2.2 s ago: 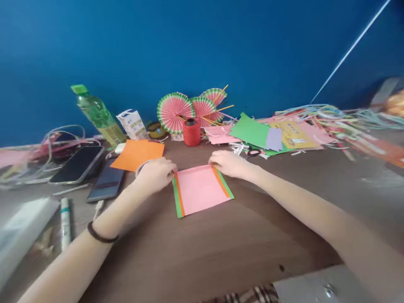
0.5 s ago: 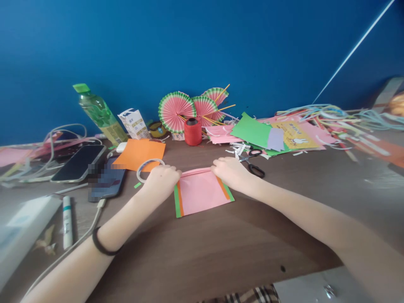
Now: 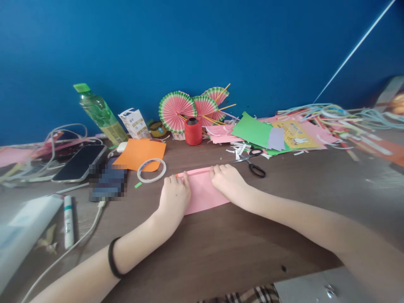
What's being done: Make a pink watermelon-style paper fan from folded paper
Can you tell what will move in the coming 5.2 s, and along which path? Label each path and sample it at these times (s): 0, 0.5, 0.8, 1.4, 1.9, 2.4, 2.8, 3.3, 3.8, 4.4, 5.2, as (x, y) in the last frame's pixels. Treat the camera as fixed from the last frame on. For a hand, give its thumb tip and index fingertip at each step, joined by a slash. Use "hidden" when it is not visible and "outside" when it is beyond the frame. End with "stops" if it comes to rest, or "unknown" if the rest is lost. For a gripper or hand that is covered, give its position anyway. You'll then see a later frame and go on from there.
pink paper sheet with green and orange edges: (202, 191) (202, 191) (202, 192) (202, 191) (203, 193) (202, 194) (197, 189) (196, 158) (194, 161) stops
left hand: (178, 187)/(185, 175) (182, 187)/(190, 174) (184, 185)/(192, 172) (182, 185)/(188, 172) (184, 183)/(186, 173) (179, 176)/(184, 176) (179, 172)/(184, 170) (174, 155)/(172, 157) (179, 172)/(177, 173) (183, 175)/(185, 177) (183, 175)/(183, 175)
right hand: (219, 177)/(213, 173) (215, 177)/(205, 168) (214, 179)/(199, 169) (215, 177)/(207, 167) (212, 168)/(212, 169) (208, 168)/(205, 168) (209, 168)/(207, 169) (217, 148)/(216, 148) (213, 166)/(212, 166) (211, 169)/(208, 171) (211, 168)/(213, 168)

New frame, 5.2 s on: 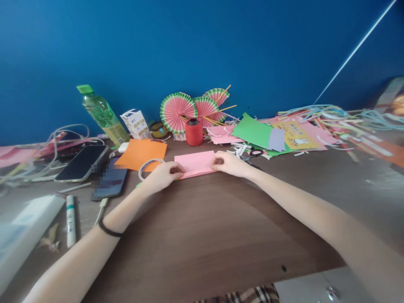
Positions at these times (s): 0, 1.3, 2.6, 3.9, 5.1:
pink paper sheet with green and orange edges: (196, 164) (196, 164) (196, 163) (195, 164) (200, 174)
left hand: (184, 175)/(183, 175) (182, 176)/(184, 176) (178, 178)/(200, 174) (179, 178)/(189, 173) (173, 154)/(177, 154)
right hand: (212, 168)/(213, 168) (213, 170)/(215, 169) (215, 171)/(201, 177) (211, 176)/(206, 172) (216, 150)/(213, 147)

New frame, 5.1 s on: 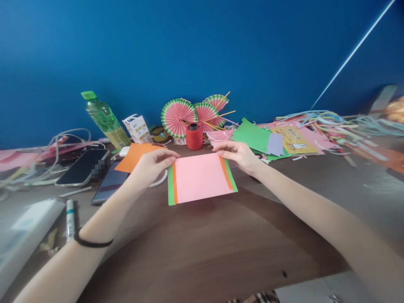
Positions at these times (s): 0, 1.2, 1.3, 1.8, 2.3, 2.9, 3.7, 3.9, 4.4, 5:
pink paper sheet with green and orange edges: (201, 178) (201, 189) (201, 189) (201, 189) (202, 190) (202, 190) (202, 190) (202, 190) (201, 192) (202, 197)
left hand: (175, 158)/(178, 158) (175, 178)/(180, 179) (175, 178)/(180, 179) (176, 177)/(178, 180) (176, 180)/(180, 183) (176, 189)/(183, 184) (180, 188)/(186, 177) (180, 185)/(186, 180) (183, 180)/(184, 180) (183, 186)/(184, 186)
right hand: (217, 154)/(213, 152) (215, 169)/(211, 171) (216, 169)/(211, 171) (219, 169)/(214, 172) (219, 171)/(215, 176) (220, 178)/(215, 179) (217, 177)/(214, 177) (217, 174)/(216, 178) (215, 172)/(211, 174) (214, 174)/(210, 175)

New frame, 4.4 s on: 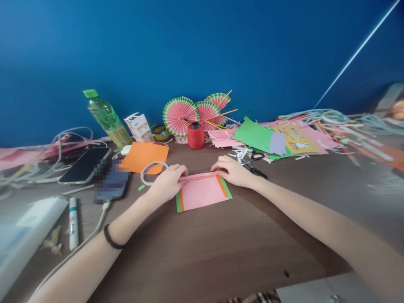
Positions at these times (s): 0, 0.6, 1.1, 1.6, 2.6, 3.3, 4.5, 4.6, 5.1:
pink paper sheet with green and orange edges: (203, 191) (203, 195) (200, 177) (198, 166) (199, 171) (199, 172) (200, 171) stops
left hand: (185, 179)/(186, 179) (185, 185)/(185, 185) (181, 168)/(181, 171) (182, 173)/(179, 176) (183, 181)/(182, 182) (181, 182)/(182, 182) (186, 181)/(186, 182) (186, 179)/(184, 182) (179, 169)/(184, 169)
right hand: (217, 171)/(212, 173) (216, 173)/(212, 174) (218, 160)/(215, 162) (215, 167)/(213, 170) (217, 174)/(219, 173) (217, 175)/(220, 174) (214, 179)/(207, 177) (215, 176)/(210, 175) (220, 160)/(212, 160)

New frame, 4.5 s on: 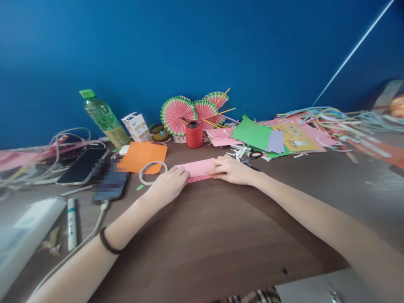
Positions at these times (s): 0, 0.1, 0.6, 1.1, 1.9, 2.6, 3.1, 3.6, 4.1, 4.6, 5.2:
pink paper sheet with green and orange edges: (199, 170) (199, 169) (198, 167) (200, 184) (200, 184) (200, 185) (200, 185) (201, 184) (200, 185) stops
left hand: (184, 180)/(184, 181) (184, 178)/(182, 181) (177, 168)/(182, 169) (178, 173)/(183, 174) (179, 175)/(181, 178) (177, 176)/(178, 179) (180, 177)/(181, 181) (182, 185)/(191, 175) (184, 184)/(192, 173) (178, 182)/(182, 184) (183, 178)/(183, 181)
right hand: (213, 178)/(206, 176) (214, 175)/(208, 174) (219, 159)/(211, 159) (215, 168)/(210, 167) (215, 169)/(210, 172) (219, 170)/(215, 174) (220, 175)/(216, 178) (219, 183)/(216, 183) (212, 182)/(201, 175) (214, 178)/(213, 179) (207, 176)/(209, 176)

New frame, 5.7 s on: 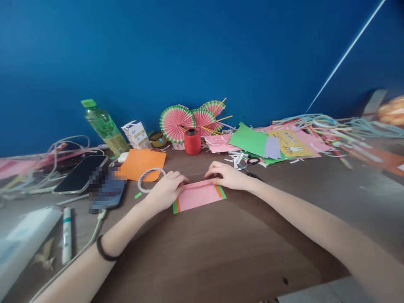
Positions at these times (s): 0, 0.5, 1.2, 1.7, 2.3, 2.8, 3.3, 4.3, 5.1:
pink paper sheet with green and orange edges: (198, 195) (195, 166) (197, 177) (197, 177) (197, 177) (197, 177) (198, 175) (199, 188) (198, 190)
left hand: (184, 185)/(187, 186) (179, 173)/(177, 175) (181, 180)/(184, 182) (181, 180)/(181, 183) (180, 181)/(182, 184) (182, 185)/(192, 185) (185, 182)/(185, 182) (181, 182)/(182, 183) (179, 185)/(182, 186)
right hand: (209, 181)/(206, 180) (214, 167)/(210, 167) (212, 176)/(210, 177) (213, 177)/(211, 178) (213, 180)/(210, 179) (213, 181)/(210, 182) (212, 177)/(216, 179) (212, 176)/(212, 177) (215, 178)/(215, 180)

